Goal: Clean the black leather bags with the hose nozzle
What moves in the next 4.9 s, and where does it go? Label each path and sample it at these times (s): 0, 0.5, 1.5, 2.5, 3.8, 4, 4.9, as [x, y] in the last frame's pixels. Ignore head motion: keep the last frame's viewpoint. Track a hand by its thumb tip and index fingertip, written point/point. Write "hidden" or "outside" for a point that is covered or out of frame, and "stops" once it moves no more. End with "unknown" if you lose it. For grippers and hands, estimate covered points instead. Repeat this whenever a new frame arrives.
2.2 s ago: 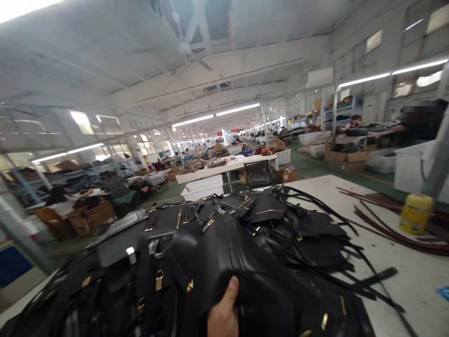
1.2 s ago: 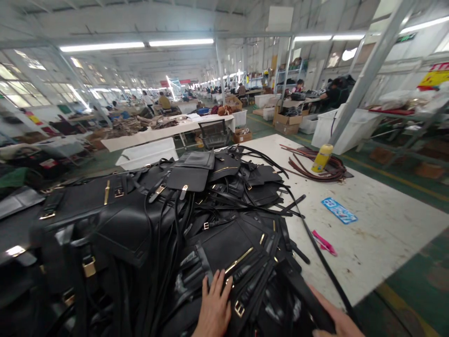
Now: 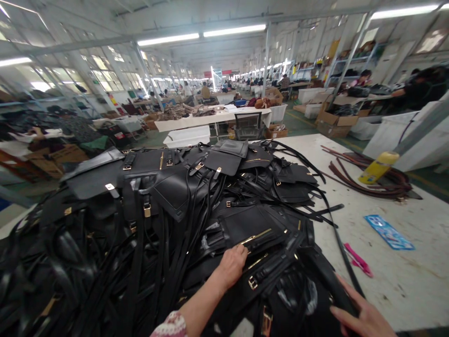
black hose nozzle: [327, 279] [314, 299] hidden [247, 252] [291, 246] [290, 239] [289, 221]
black leather bag: [249, 232] [256, 264] [262, 277] [247, 293] [257, 271] [259, 260] [259, 260]
left hand: [245, 263]/[251, 259] [226, 286]/[238, 272] [229, 288]/[236, 276] [240, 314]/[243, 291] [241, 275]/[239, 259] [265, 275]/[264, 251] [268, 274]/[265, 250]
right hand: [331, 300]/[335, 276] outside/[302, 294] unknown

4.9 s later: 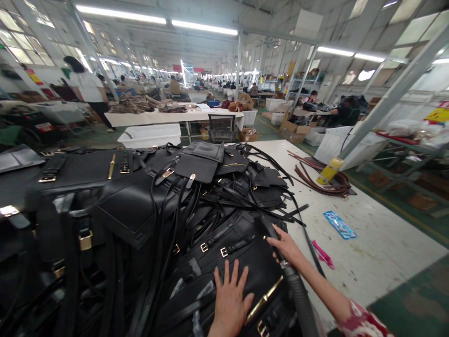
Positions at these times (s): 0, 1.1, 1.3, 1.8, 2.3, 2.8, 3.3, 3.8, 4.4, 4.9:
black hose nozzle: [270, 231] [226, 285] [198, 284] [237, 276] [333, 288] [303, 328] [290, 316] [279, 307] outside outside
black leather bag: [242, 279] [242, 285] [228, 295] [230, 301] [228, 254] [229, 268] [212, 280] [228, 283] [228, 274] [225, 277]
left hand: [253, 297]/[248, 268] [191, 295]/[189, 277] [185, 307]/[181, 286] [199, 312]/[195, 306] [213, 282]/[217, 281] [213, 331]/[226, 307] unknown
right hand: [268, 238]/[269, 224] [238, 310]/[224, 279] [211, 309]/[198, 292] [240, 299]/[239, 264] [340, 312]/[337, 285] outside/[299, 306] [156, 310]/[163, 283] outside/[279, 296] outside/[262, 323] outside/[263, 317]

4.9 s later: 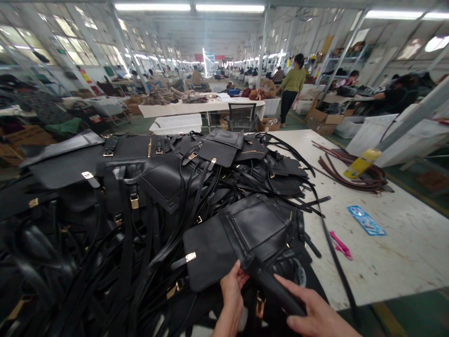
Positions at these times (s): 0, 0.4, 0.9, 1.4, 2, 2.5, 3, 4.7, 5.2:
black hose nozzle: [275, 289] [263, 283] [275, 275] [272, 281] [286, 280] [275, 287] [315, 252] [280, 224] [280, 226]
right hand: [293, 321]/[271, 274] [283, 319]/[265, 275] [289, 304]/[274, 266] [280, 306]/[268, 265] [301, 313]/[285, 269] [289, 318]/[269, 271] [320, 261]/[317, 245] [282, 231]/[281, 217] [281, 235]/[279, 219]

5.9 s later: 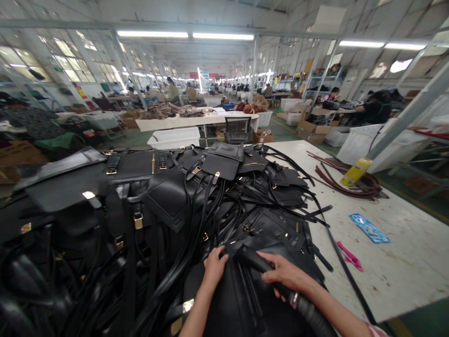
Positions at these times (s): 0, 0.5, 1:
black hose nozzle: [255, 261] [240, 247] [252, 249]
black leather bag: [242, 295] [229, 291] [234, 283]
right hand: [265, 279]/[253, 253] [247, 265]/[241, 242] [256, 269]/[252, 242]

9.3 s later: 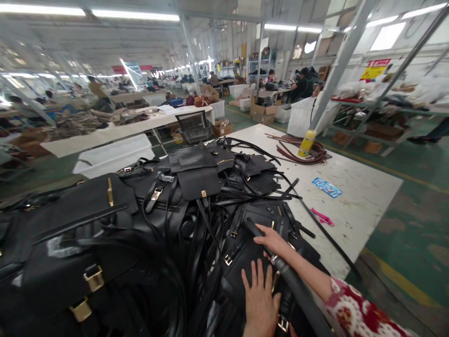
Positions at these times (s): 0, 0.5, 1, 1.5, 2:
black hose nozzle: [255, 231] [284, 226] [325, 284] [317, 265] outside
black leather bag: [254, 267] [254, 267] [254, 267] [264, 279] [264, 301]
left hand: [277, 293]/[272, 266] [276, 288]/[274, 265] [275, 282]/[275, 261] [270, 281]/[269, 266] unknown
right hand: [257, 241]/[253, 227] [288, 233]/[284, 220] [345, 306]/[323, 274] [331, 285]/[318, 259] outside/[307, 336]

